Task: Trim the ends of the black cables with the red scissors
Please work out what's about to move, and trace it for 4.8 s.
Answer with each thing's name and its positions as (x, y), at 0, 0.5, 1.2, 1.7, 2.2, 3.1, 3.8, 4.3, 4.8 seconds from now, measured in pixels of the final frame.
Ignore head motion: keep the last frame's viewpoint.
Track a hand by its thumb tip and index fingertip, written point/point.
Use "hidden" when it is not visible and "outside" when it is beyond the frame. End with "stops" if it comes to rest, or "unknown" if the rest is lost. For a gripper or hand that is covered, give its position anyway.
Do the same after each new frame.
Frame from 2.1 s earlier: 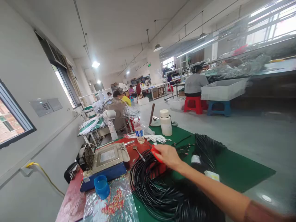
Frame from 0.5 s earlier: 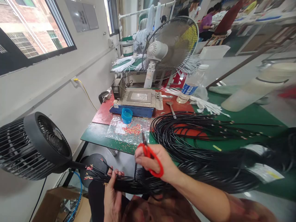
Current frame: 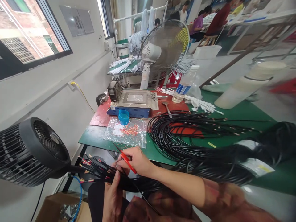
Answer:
red scissors: (127, 161) (135, 182) (147, 185) (136, 175) (137, 175) (130, 167) (131, 167) (132, 166) (134, 166)
bundle of black cables: (113, 177) (109, 176) (108, 178) (106, 177) (110, 174) (106, 178) (107, 177) stops
single black cable: (136, 186) (126, 179) (136, 188) (145, 196) hidden hidden hidden hidden hidden
left hand: (119, 170)/(116, 163) (115, 169)/(112, 161) (113, 168)/(111, 164) (117, 168)/(117, 169) (122, 168)/(124, 173) (121, 172)/(122, 170) (122, 172)/(124, 174) (124, 173)/(127, 178) (124, 173)/(126, 175)
right hand: (119, 163)/(120, 164) (130, 188)/(136, 187) (144, 190)/(147, 192) (130, 181)/(138, 178) (133, 175)/(142, 178) (120, 170)/(127, 178) (122, 169)/(129, 177) (122, 167)/(129, 174) (125, 167)/(129, 177)

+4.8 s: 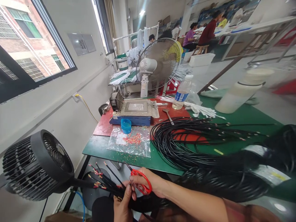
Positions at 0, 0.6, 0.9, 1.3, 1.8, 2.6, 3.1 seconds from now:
red scissors: (139, 177) (144, 180) (148, 183) (151, 183) (148, 176) (142, 172) (142, 170)
bundle of black cables: (115, 189) (117, 191) (118, 192) (123, 192) (121, 184) (118, 180) (118, 180)
single black cable: hidden (151, 221) outside outside (153, 212) hidden hidden
left hand: (129, 184)/(132, 187) (133, 185)/(134, 185) (135, 188)/(138, 190) (141, 190)/(142, 191) (137, 182)/(136, 182) (134, 177)/(133, 177) (133, 176)/(131, 176)
right hand: (130, 177)/(135, 189) (135, 182)/(139, 192) (138, 180)/(144, 195) (141, 181)/(148, 191) (140, 174)/(145, 184) (132, 173)/(141, 181) (133, 170)/(140, 179)

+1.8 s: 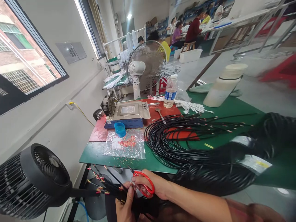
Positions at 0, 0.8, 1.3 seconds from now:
red scissors: (142, 179) (135, 176) (135, 174)
left hand: (131, 187)/(131, 187) (129, 182)/(128, 181) (127, 181)/(127, 181)
right hand: (133, 178)/(140, 188) (126, 178)/(135, 185) (126, 175)/(134, 183)

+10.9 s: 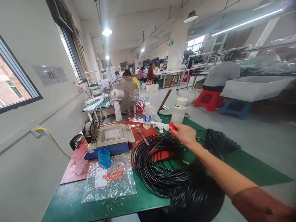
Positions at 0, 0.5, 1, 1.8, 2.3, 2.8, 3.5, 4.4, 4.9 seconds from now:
red scissors: (173, 126) (137, 203) (131, 217) outside outside (136, 212) (130, 213) outside (137, 220)
right hand: (167, 128)/(169, 132) (129, 209)/(130, 212) outside outside outside (126, 218)/outside (121, 217)/outside outside outside

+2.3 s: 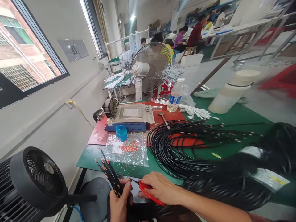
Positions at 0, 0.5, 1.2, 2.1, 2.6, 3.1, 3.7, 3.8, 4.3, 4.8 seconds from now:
red scissors: (146, 189) (146, 178) (140, 177) (146, 184) (146, 183) (146, 185) (139, 174) (138, 176) (138, 178) (138, 180)
right hand: (139, 192)/(154, 194) (136, 179)/(146, 186) (132, 177)/(138, 185) (138, 191)/(149, 190) (139, 190)/(151, 188) (138, 191)/(154, 189) (129, 172)/(136, 183) (128, 175)/(136, 185) (129, 177)/(136, 187) (127, 178)/(134, 190)

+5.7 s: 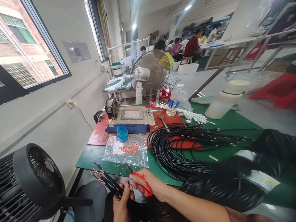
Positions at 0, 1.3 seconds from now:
left hand: (127, 182)/(129, 188) (133, 187)/(135, 193)
right hand: (130, 176)/(135, 189) (131, 182)/(139, 188)

